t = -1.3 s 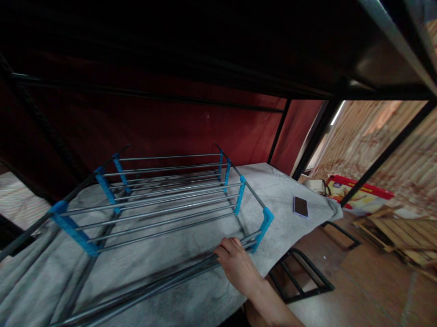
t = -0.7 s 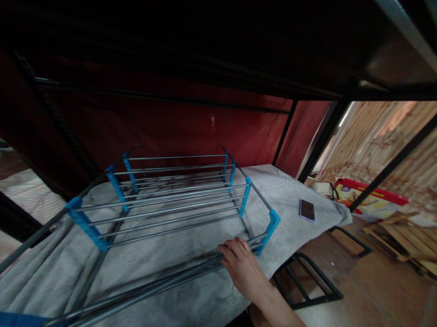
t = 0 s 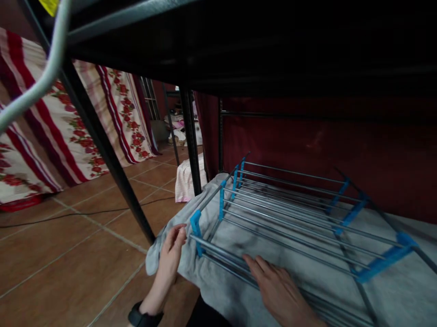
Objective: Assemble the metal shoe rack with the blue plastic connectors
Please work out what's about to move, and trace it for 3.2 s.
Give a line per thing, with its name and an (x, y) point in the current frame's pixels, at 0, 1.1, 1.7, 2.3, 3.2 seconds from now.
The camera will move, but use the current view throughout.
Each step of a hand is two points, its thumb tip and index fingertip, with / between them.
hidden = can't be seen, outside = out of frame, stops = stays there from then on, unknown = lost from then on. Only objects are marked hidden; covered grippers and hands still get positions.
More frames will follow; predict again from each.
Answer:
metal shoe rack with blue connectors: (287, 234) (281, 233) (278, 231) (273, 227) (268, 225)
left hand: (187, 228)/(188, 226) (191, 216)/(201, 234) (187, 217)/(203, 230) (189, 224)/(201, 229) (200, 239)/(203, 232)
right hand: (271, 281)/(245, 258) (262, 275)/(243, 259) (204, 248)/(203, 241) (203, 246)/(199, 239) (204, 244)/(197, 235)

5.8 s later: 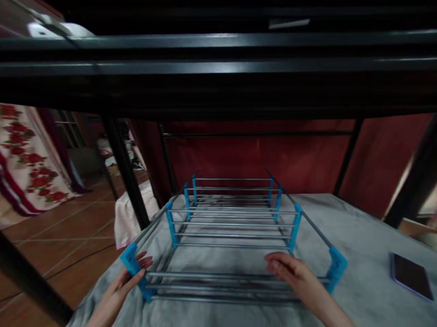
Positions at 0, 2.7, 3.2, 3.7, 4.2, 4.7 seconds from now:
metal shoe rack with blue connectors: (234, 234) (228, 221) stops
right hand: (272, 260)/(264, 262) (255, 205)/(252, 207) (252, 208)/(249, 210) (255, 216)/(252, 215) (247, 211)/(242, 209) (215, 243)/(204, 245)

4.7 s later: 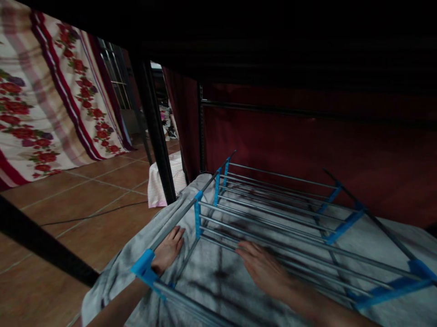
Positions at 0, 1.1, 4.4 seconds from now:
metal shoe rack with blue connectors: (270, 241) (265, 238) (302, 230)
left hand: (182, 240)/(184, 231) (181, 245)/(187, 233) (295, 217)/(296, 211)
right hand: (250, 261)/(235, 256) (212, 225)/(207, 219) outside/(427, 239)

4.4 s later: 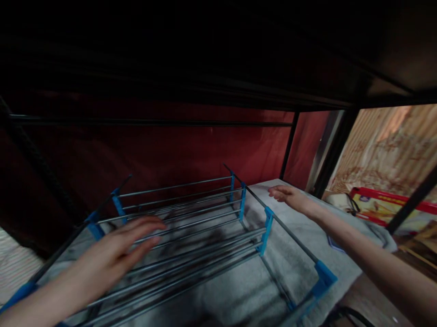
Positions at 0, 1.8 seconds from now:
metal shoe rack with blue connectors: (191, 247) (191, 259)
left hand: (179, 240)/(185, 229) (247, 276)/(251, 277)
right hand: (267, 196)/(265, 197) (268, 212)/(265, 205)

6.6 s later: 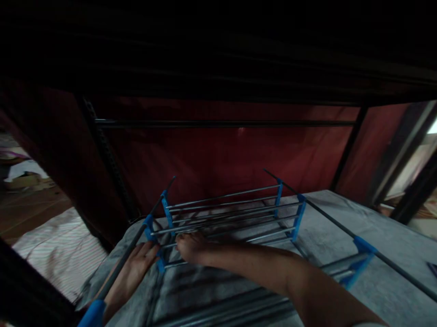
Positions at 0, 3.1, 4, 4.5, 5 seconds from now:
metal shoe rack with blue connectors: (236, 268) (233, 257) stops
right hand: (177, 249)/(178, 247) (195, 199)/(193, 200) (196, 198)/(193, 201) (189, 199)/(186, 196) (182, 232)/(184, 231)

